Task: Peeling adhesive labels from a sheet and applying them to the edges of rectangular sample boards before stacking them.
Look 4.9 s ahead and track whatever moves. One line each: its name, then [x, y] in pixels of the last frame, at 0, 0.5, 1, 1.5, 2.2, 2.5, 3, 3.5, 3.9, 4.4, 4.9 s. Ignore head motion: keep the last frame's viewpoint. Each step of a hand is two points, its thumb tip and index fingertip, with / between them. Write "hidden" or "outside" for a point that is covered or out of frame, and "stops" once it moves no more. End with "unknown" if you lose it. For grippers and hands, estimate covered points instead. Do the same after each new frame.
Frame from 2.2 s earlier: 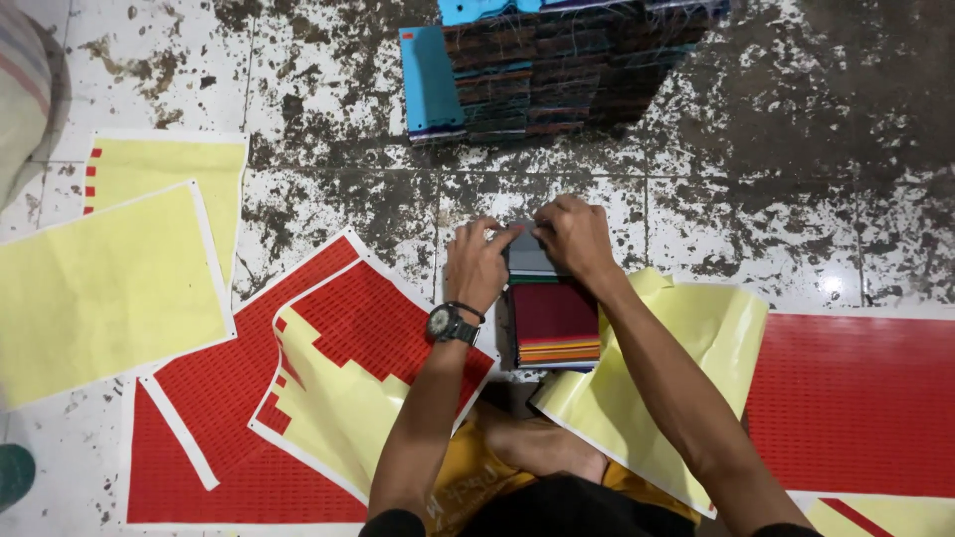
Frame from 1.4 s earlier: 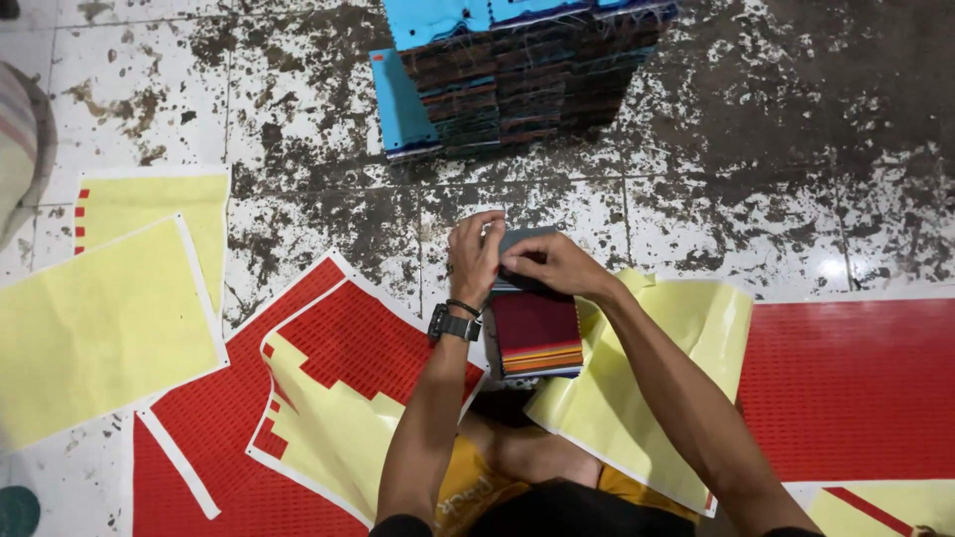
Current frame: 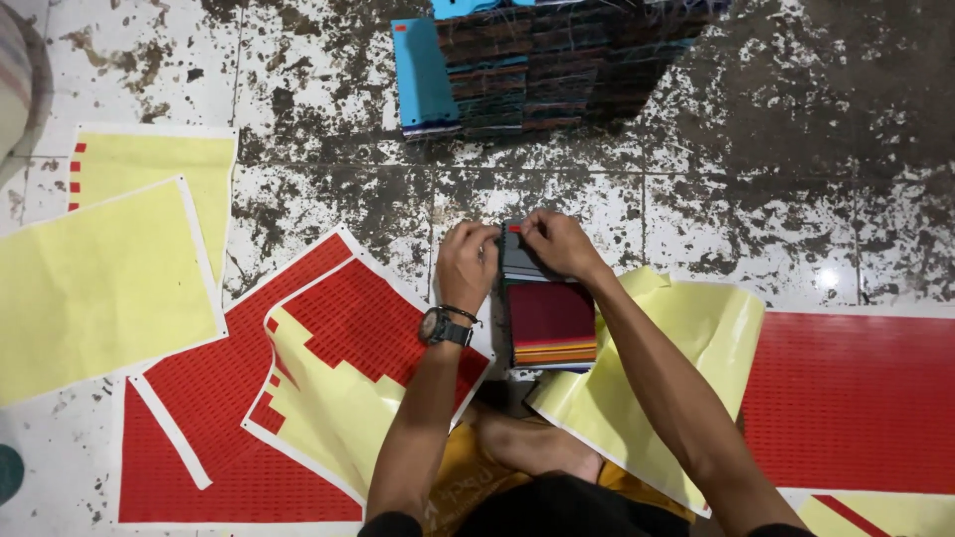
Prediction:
left hand: [484, 240]/[498, 237] [492, 243]/[512, 232] [478, 237]/[486, 215] [495, 205]/[510, 201] [482, 235]/[491, 223] [496, 241]/[510, 233] [492, 239]/[508, 226] [511, 241]/[509, 236] [512, 241]/[515, 238] [508, 256]/[513, 248] [509, 268]/[511, 272]
right hand: [527, 234]/[524, 236] [535, 232]/[533, 209] [542, 247]/[546, 241] [518, 265]/[514, 262] [526, 233]/[524, 235] [527, 235]/[527, 235] [541, 224]/[539, 220] [542, 235]/[547, 238] [542, 273]/[535, 237] [547, 275]/[548, 273] [556, 285]/[558, 284]

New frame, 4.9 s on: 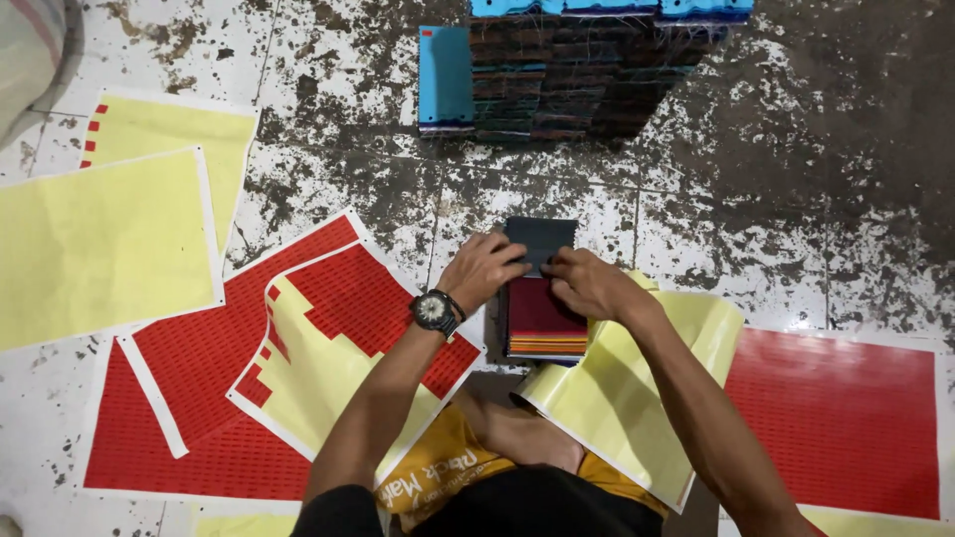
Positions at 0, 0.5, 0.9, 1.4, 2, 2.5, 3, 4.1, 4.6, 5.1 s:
partly peeled yellow sheet of red labels: [352, 358] [352, 358] [352, 358] [362, 359] [361, 360] [366, 357] [360, 359] [360, 359] [372, 359] [373, 356]
left hand: [515, 265]/[516, 268] [514, 268]/[531, 263] [454, 287]/[467, 263] [374, 365]/[348, 341] [366, 345]/[352, 330] [344, 332]/[335, 323] [358, 342]/[323, 319] [354, 344]/[295, 327] [340, 347]/[298, 335] [358, 342]/[307, 328]
right hand: [559, 285]/[560, 286] [565, 279]/[565, 279] [562, 258]/[559, 242] [361, 342]/[369, 320] [369, 314]/[374, 316] [364, 329]/[374, 310] [355, 320]/[356, 319] [349, 312]/[352, 314] [370, 314]/[362, 309] [367, 331]/[368, 331]

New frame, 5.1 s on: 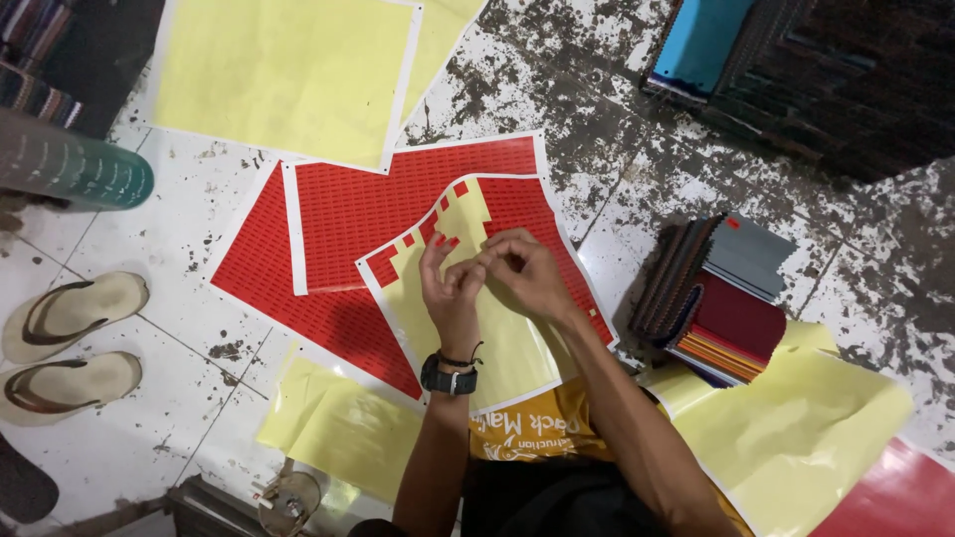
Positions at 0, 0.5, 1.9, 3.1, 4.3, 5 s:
partly peeled yellow sheet of red labels: [482, 289] [484, 295] [497, 305] [503, 316] [502, 310] [507, 307]
left hand: [480, 272]/[435, 236] [489, 277]/[440, 244] [524, 311]/[484, 268] [521, 333]/[476, 294] stops
right hand: [486, 263]/[486, 263] [477, 255]/[490, 241] [497, 289]/[521, 253] [499, 276]/[509, 262] [499, 267]/[511, 261] [516, 257]/[516, 253]

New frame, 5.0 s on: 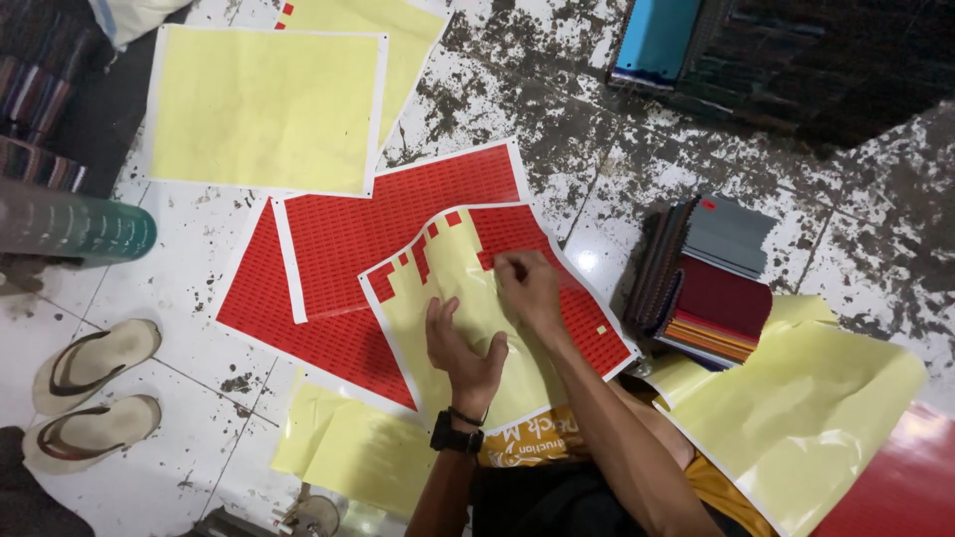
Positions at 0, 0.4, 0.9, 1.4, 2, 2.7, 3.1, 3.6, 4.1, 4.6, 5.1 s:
left hand: [508, 334]/[458, 301] [507, 328]/[455, 298] [506, 330]/[454, 296] [471, 323]/[414, 288] [461, 296]/[407, 281] [487, 298]/[430, 275] [483, 299]/[427, 276] [485, 299]/[430, 275] [492, 304]/[443, 276] [488, 305]/[443, 277] [485, 308]/[439, 280]
right hand: [496, 265]/[497, 262] [476, 277]/[486, 265] [479, 274]/[481, 271] [485, 257]/[483, 257] [474, 290]/[473, 279] [482, 262]/[487, 255] [487, 256]/[480, 239] [480, 261]/[488, 250] [476, 262]/[492, 260] [478, 261]/[486, 260] [471, 270]/[483, 260]

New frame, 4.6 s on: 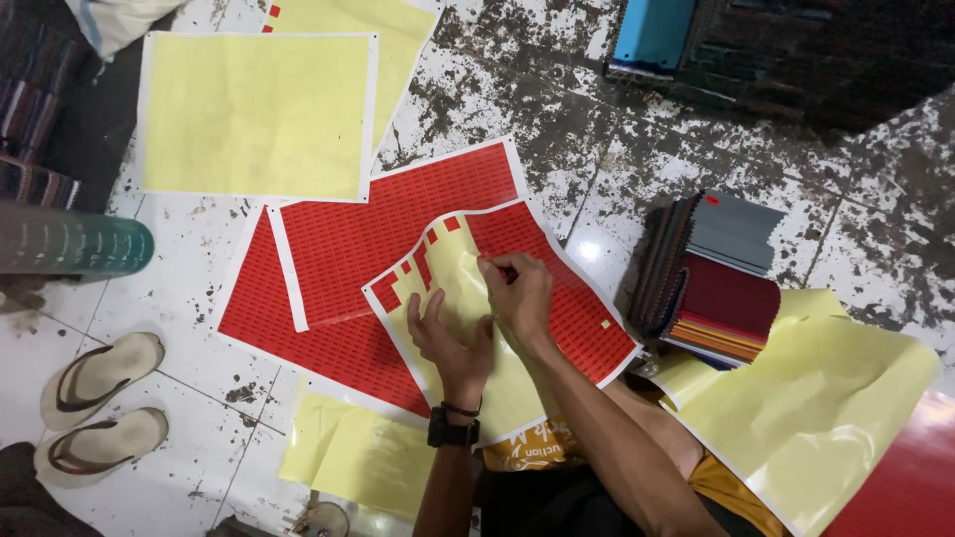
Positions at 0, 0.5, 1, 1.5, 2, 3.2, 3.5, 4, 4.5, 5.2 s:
small red adhesive label: hidden hidden hidden hidden hidden hidden hidden [434, 338] [432, 337] [420, 325]
left hand: [490, 314]/[442, 288] [487, 318]/[439, 291] [487, 316]/[441, 290] [488, 312]/[439, 288] [485, 301]/[431, 281] [467, 299]/[423, 282] [409, 290]/[401, 275] [405, 296]/[395, 281] [408, 295]/[402, 281] [395, 280]/[395, 261]
right hand: [478, 270]/[486, 268] [472, 278]/[484, 267] [475, 276]/[485, 272] [487, 274]/[481, 262] [484, 274]/[491, 274] [497, 270]/[496, 266] [466, 335]/[462, 330] [463, 275]/[475, 260] [474, 266]/[479, 250] [467, 326]/[463, 316]

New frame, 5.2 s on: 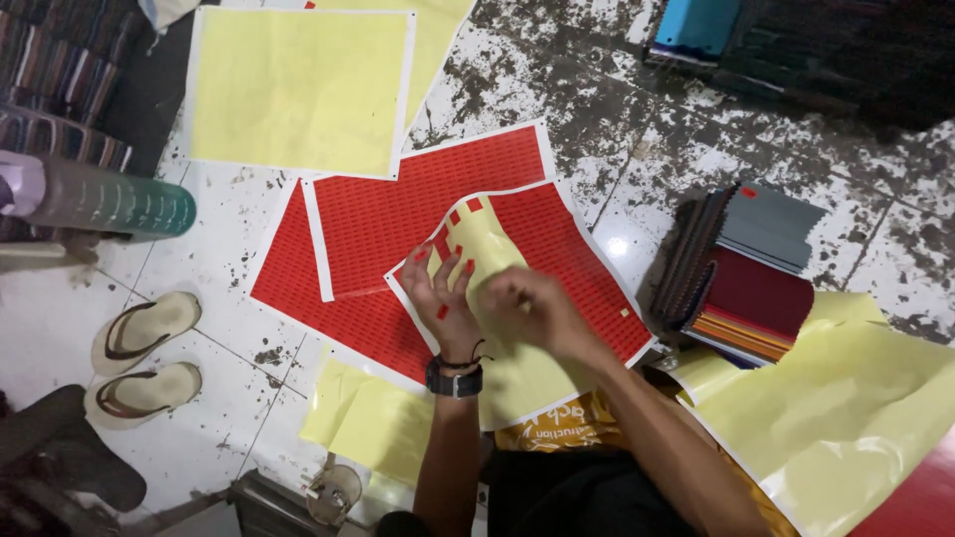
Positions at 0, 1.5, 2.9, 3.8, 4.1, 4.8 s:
multicolored fabric swatch book: [740, 273] [740, 273] [691, 297] [720, 299] [707, 294] [700, 302]
small red adhesive label: hidden [682, 271] [682, 216] hidden hidden hidden
small red adhesive label: hidden hidden [666, 221] [695, 219] [697, 218] hidden
small red adhesive label: [442, 312] [631, 346] [617, 280] [629, 270] [646, 276] hidden
small red adhesive label: hidden [635, 330] [626, 265] [636, 254] [655, 263] hidden
left hand: [419, 266]/[420, 249] [667, 261]/[703, 264] [654, 216]/[674, 220] [667, 205]/[708, 212] [681, 212]/[671, 173] [670, 224]/[685, 220]
right hand: [487, 313]/[483, 303] [679, 297]/[680, 286] [698, 229]/[705, 217] [700, 238]/[695, 233] [707, 233]/[702, 230] [695, 236]/[699, 231]

